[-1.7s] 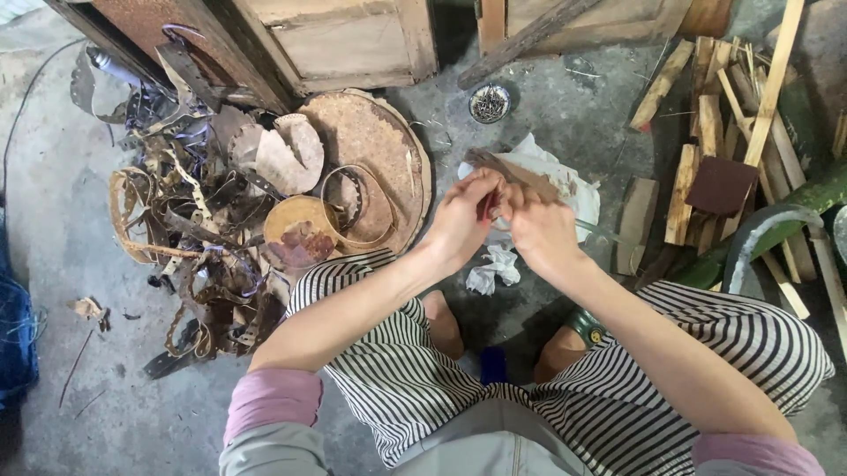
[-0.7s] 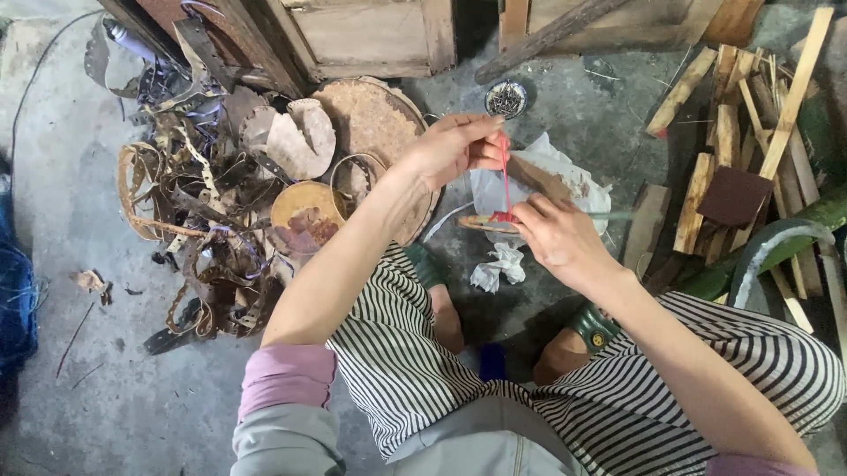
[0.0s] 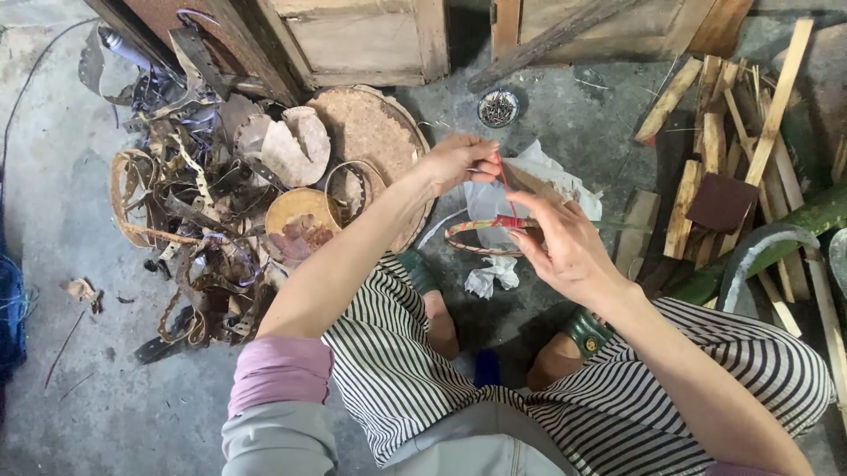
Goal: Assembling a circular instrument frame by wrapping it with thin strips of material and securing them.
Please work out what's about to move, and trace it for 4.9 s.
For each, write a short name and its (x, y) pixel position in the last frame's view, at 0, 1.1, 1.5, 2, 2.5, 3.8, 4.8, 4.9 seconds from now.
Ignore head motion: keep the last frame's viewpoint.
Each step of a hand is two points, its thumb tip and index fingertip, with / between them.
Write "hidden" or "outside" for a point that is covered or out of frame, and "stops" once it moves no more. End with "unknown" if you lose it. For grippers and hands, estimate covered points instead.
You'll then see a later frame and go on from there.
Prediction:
thin bamboo hoop: (492, 235) (504, 243) (507, 249) (522, 209) (510, 193) (522, 203) (525, 212) (525, 216)
red binding strip: (508, 196) (530, 199) (515, 206) (539, 202) (537, 176) stops
left hand: (500, 144)/(499, 155) (509, 195)/(507, 199) (507, 220)/(499, 216) (481, 154)/(491, 156) (519, 189)/(525, 176) (527, 183)/(527, 181) (529, 160)/(536, 152) (532, 163)/(537, 154)
right hand: (510, 232)/(507, 196) (530, 214)/(528, 203) (532, 206)/(532, 199) (543, 193)/(542, 184) (543, 178)/(543, 171) (535, 187)/(536, 177) (549, 169)/(551, 162) (550, 170)/(555, 164)

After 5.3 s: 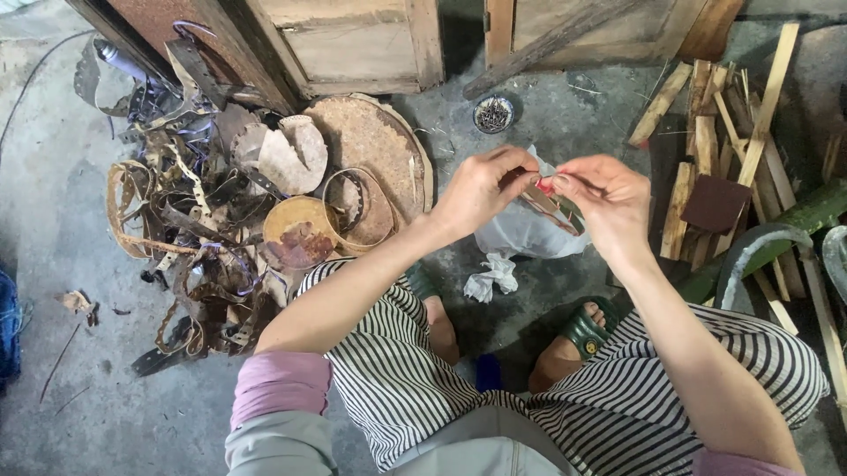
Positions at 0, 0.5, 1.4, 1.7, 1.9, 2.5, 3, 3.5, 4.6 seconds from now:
thin bamboo hoop: (543, 205) (539, 211) (528, 220) (528, 218) (529, 219) (527, 210) (527, 201) (531, 204) (522, 201)
red binding strip: (545, 185) (543, 196) (535, 199) (529, 199) (527, 199) (531, 195) (533, 190) (533, 178) (535, 178)
left hand: (535, 174)/(537, 169) (539, 182)/(541, 182) (524, 207)/(527, 187) (522, 202)/(529, 190) (517, 198)/(525, 189) (521, 194)/(529, 189) (530, 183)/(537, 171) (508, 185)/(511, 181) (523, 185)/(518, 191)
right hand: (553, 174)/(558, 168) (548, 184)/(554, 171) (539, 193)/(538, 189) (539, 196)/(532, 189) (538, 193)/(528, 190) (538, 189)/(534, 184) (544, 188)/(538, 184) (556, 175)/(556, 172) (559, 168)/(562, 168)

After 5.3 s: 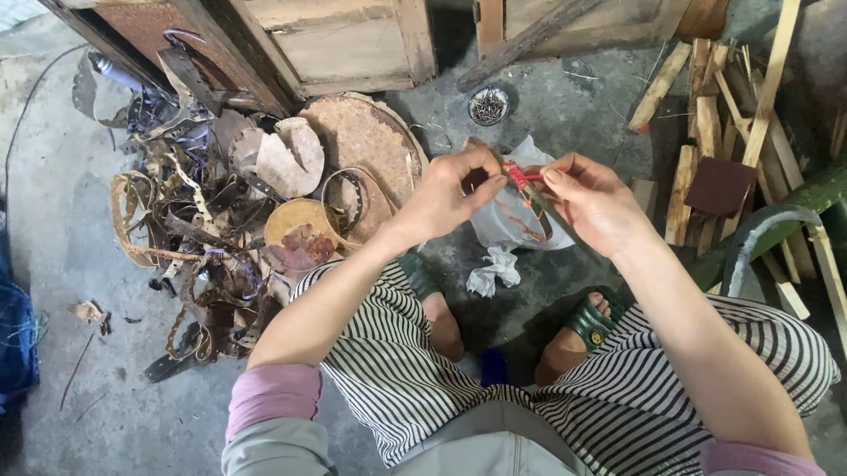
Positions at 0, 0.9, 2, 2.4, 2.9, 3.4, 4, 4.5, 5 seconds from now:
thin bamboo hoop: (512, 193) (499, 193) (517, 188) (524, 199) (527, 208) (521, 212) (520, 187) (518, 188) (518, 196)
red binding strip: (519, 177) (509, 173) (519, 174) (535, 181) (536, 180) (529, 181) (527, 179) stops
left hand: (502, 179)/(497, 183) (494, 171)/(490, 183) (512, 178)/(506, 177) (516, 183)/(520, 182) (525, 192)/(529, 191) (525, 186)/(525, 185) (523, 176)/(522, 171) (523, 175)/(524, 160) (513, 175)/(521, 163)
right hand: (541, 174)/(545, 176) (534, 173)/(535, 177) (530, 186)/(525, 160) (542, 173)/(545, 166) (538, 186)/(534, 148) (535, 183)/(531, 172) stops

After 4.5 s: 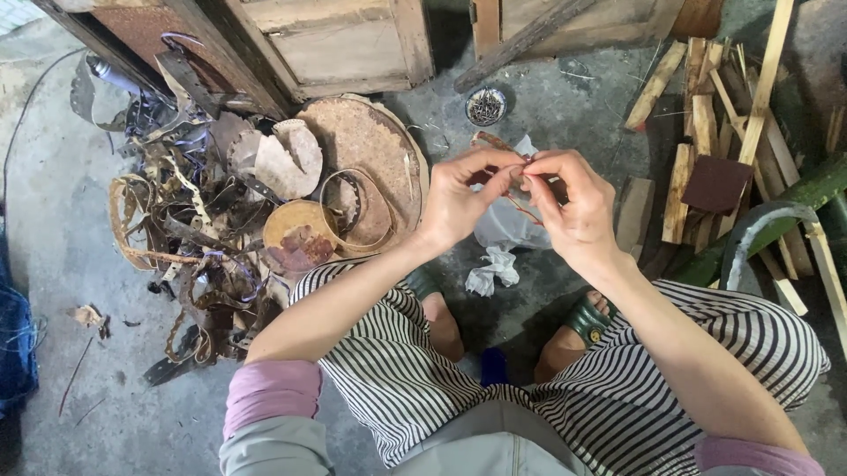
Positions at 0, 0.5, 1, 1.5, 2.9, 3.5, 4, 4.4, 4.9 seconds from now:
left hand: (521, 172)/(522, 158) (511, 172)/(519, 161) (506, 176)/(513, 174) (516, 174)/(521, 168) (516, 171)/(521, 165) (522, 178)/(526, 168) (526, 178)/(525, 162) stops

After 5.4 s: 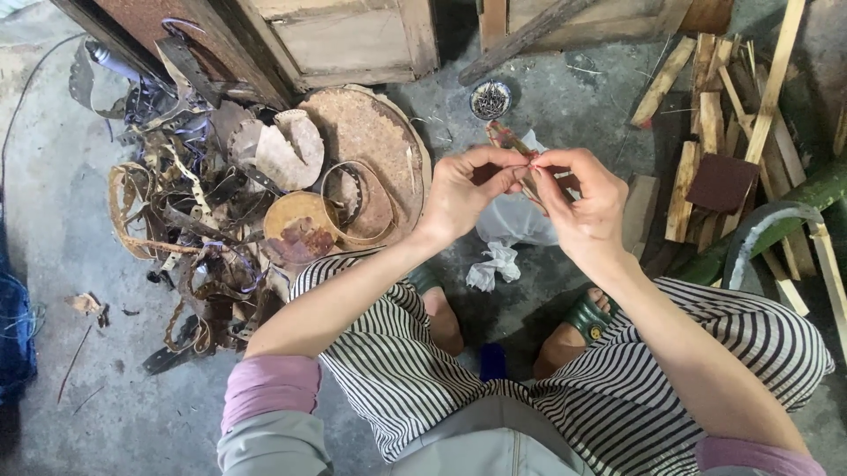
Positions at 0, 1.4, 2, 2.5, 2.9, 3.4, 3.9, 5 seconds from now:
thin bamboo hoop: (524, 175) (523, 190) (523, 187) (528, 187) (521, 181) (526, 187) (537, 195) (528, 245)
red binding strip: (531, 163) (530, 163) (529, 159) (540, 160) (541, 163) (544, 165) (544, 172) (514, 200)
left hand: (521, 171)/(522, 157) (519, 163)/(529, 161) (520, 159)/(527, 155) (504, 166)/(509, 145) (496, 168)/(490, 160) (501, 170)/(501, 162) (498, 163)/(510, 141) (510, 213)/(517, 201)
right hand: (538, 165)/(537, 162) (539, 167)/(538, 163) (529, 167)/(537, 164) (549, 168)/(554, 163) (558, 168)/(561, 165) (559, 169)/(563, 167) (559, 176)/(563, 175) (546, 207)/(542, 198)

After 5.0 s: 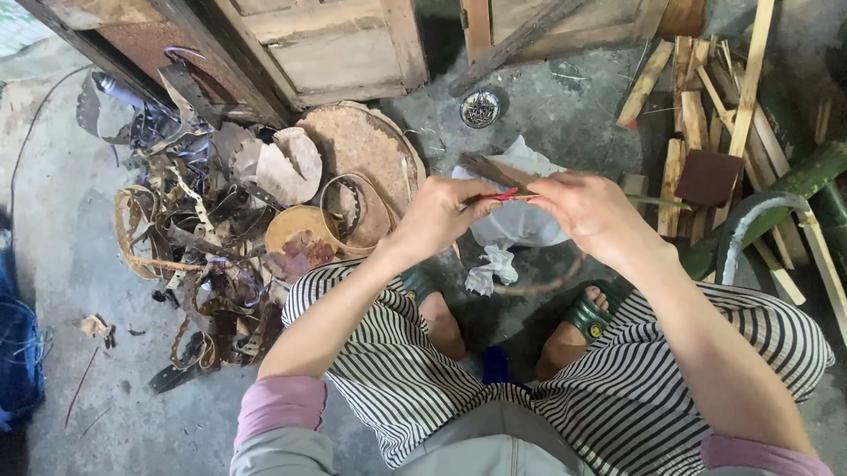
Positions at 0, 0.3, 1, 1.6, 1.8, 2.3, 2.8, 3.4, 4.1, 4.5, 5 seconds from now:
thin bamboo hoop: (519, 238) (518, 233) (521, 165) (514, 161) (516, 154) (510, 159) (520, 154) (510, 144) (506, 135) (534, 139) (510, 138)
red binding strip: (503, 196) (507, 194) (448, 139) hidden hidden hidden hidden hidden (409, 188) (438, 188) (420, 189)
left hand: (499, 207)/(505, 196) (501, 203)/(501, 207) (443, 142)/(444, 161) (429, 116)/(428, 160) (414, 104)/(418, 150) (409, 104)/(412, 152) (409, 96)/(421, 146) (397, 96)/(404, 141) (390, 108)/(408, 147) (404, 106)/(434, 145) (391, 89)/(390, 145)
right hand: (534, 201)/(530, 194) (528, 198)/(521, 180) (607, 114)/(572, 123) (617, 122)/(576, 131) (623, 114)/(575, 143) (616, 125)/(602, 178) (623, 117)/(593, 159) (627, 123)/(618, 197) (628, 124)/(586, 142) (652, 113)/(620, 134) (623, 120)/(573, 144)

